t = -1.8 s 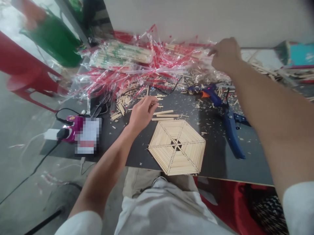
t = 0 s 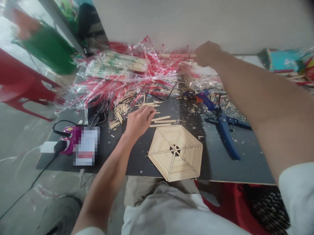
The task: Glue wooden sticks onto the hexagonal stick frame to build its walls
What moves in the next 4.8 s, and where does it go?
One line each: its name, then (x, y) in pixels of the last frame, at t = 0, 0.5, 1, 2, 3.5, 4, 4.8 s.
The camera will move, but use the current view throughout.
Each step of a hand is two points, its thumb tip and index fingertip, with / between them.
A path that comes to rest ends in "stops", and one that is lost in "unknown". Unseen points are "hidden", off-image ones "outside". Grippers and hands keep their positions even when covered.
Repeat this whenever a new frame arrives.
bundle of wrapped chopsticks: (181, 57) (227, 47) (196, 68) (127, 117) (149, 134) stops
empty clear and red plastic wrapper: hidden hidden hidden hidden (185, 113) (182, 126) (127, 84)
left hand: (153, 112)/(154, 112) (152, 113)/(153, 112) (158, 114)/(158, 115) (127, 91)/(129, 103) (161, 117)/(159, 110) (182, 133)/(178, 125) (131, 84)/(126, 85)
right hand: (196, 61)/(204, 58) (247, 51)/(254, 41) unknown

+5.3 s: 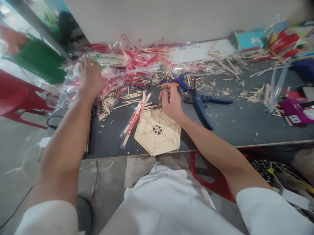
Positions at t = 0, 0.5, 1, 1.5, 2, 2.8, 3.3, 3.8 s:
bundle of wrapped chopsticks: (135, 119) (136, 117) (134, 116) (136, 116) (101, 92) (104, 112) (106, 121) (106, 121)
red-printed chopstick sleeve: hidden hidden hidden hidden hidden hidden (94, 109) (163, 95)
long wooden chopstick: hidden hidden hidden hidden hidden hidden (94, 106) (165, 90)
left hand: (109, 78)/(101, 68) (141, 115)/(137, 113) (136, 117)/(133, 118) (140, 119)/(139, 118) (115, 105)/(107, 102) unknown
right hand: (161, 90)/(161, 89) (156, 98)/(153, 99) (156, 98)/(153, 99) (156, 98)/(153, 99) (156, 99)/(152, 100) (155, 100)/(151, 101) (154, 101)/(148, 101) (167, 87)/(161, 87)

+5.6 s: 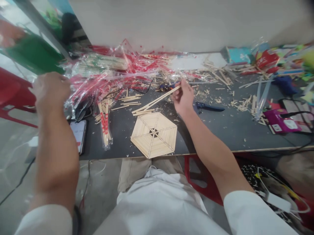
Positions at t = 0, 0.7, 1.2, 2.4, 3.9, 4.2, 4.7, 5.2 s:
long wooden chopstick: (157, 100) (153, 100) (151, 96) (138, 79) (149, 82) (149, 81) stops
second long wooden chopstick: (158, 102) (153, 102) (152, 97) (140, 82) (147, 95) stops
left hand: (72, 78)/(70, 79) (137, 97)/(137, 100) (140, 101)/(140, 103) (146, 100)/(146, 99) unknown
right hand: (185, 72)/(175, 86) (168, 83)/(165, 92) (165, 89)/(163, 91) (148, 104)/(151, 107) (156, 101)/(157, 102) stops

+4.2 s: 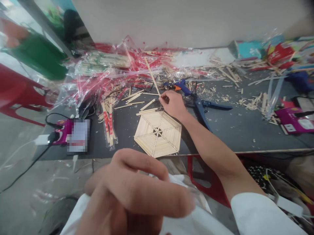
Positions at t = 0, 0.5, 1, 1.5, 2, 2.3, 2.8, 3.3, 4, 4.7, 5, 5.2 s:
long wooden chopstick: (153, 79) (152, 79) (153, 77) (152, 78) (162, 75) (161, 77) (158, 85) (159, 86) (158, 85) (164, 83) (164, 88) (162, 90)
short wooden stick: (148, 105) (148, 105) (148, 105) (148, 105) (150, 104) (155, 101) hidden hidden hidden (157, 108) (155, 109) (153, 110)
right hand: (160, 99)/(161, 101) (160, 99)/(161, 100) (160, 98)/(161, 101) (160, 99)/(162, 101) (159, 98)/(159, 99) (156, 100)/(157, 102) (154, 104)/(159, 105) (155, 101)/(157, 103) (154, 101)/(157, 103) (155, 93)/(163, 99) (154, 97)/(161, 101) (181, 102)/(182, 100)

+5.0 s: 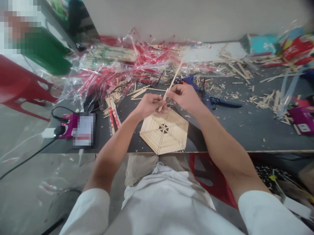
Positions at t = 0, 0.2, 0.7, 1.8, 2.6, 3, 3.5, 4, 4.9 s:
long wooden chopstick: (173, 82) (170, 85) (171, 84) (173, 93) (169, 94) (157, 110) hidden hidden hidden
short wooden stick: (161, 105) (160, 106) (159, 107) (159, 110) (156, 112) (155, 115) (154, 100) stops
blue-handled cutters: (212, 102) (212, 102) (213, 108) (183, 106) (179, 106) (174, 105) (195, 108) (225, 112) (232, 113)
left hand: (167, 103)/(166, 106) (166, 104)/(164, 109) (167, 105)/(163, 108) (167, 111)/(162, 115) (167, 113)/(161, 116) (163, 117)/(158, 118) (146, 100)/(146, 106) (144, 99)/(144, 103) (154, 102)/(156, 104)
right hand: (161, 92)/(169, 97) (190, 98)/(191, 96) (213, 119)/(223, 107) (182, 117)/(184, 117) (174, 109)/(187, 118) (174, 110)/(181, 116) (194, 112)/(201, 115) (226, 120)/(241, 116) (156, 79)/(151, 82)

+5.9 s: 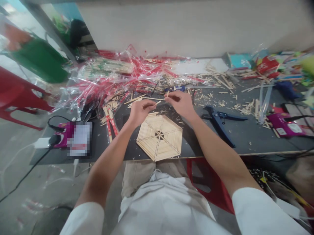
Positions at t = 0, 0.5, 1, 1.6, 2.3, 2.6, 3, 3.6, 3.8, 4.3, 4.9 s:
short wooden stick: (156, 104) (155, 107) hidden hidden hidden hidden hidden (158, 111) (158, 112) stops
cut chopstick piece: (168, 95) (157, 103) (157, 102) (156, 103) (159, 101) (161, 99) (160, 100) (161, 102) (160, 102) stops
left hand: (155, 107)/(156, 106) (154, 109)/(154, 108) (154, 107)/(155, 109) (154, 107)/(154, 109) (154, 109)/(157, 108) (154, 110)/(157, 108) (156, 107)/(158, 107) (162, 108)/(164, 110) (163, 108)/(163, 110) (160, 108)/(160, 111) (161, 109)/(160, 112)
right hand: (165, 99)/(164, 97) (155, 106)/(154, 105) (155, 105)/(155, 104) (154, 106)/(155, 106) (156, 103)/(159, 103) (159, 100)/(162, 100) (157, 102)/(160, 102) (157, 101)/(161, 104) (156, 102)/(159, 104) (150, 171)/(137, 184) (198, 195)/(193, 201)

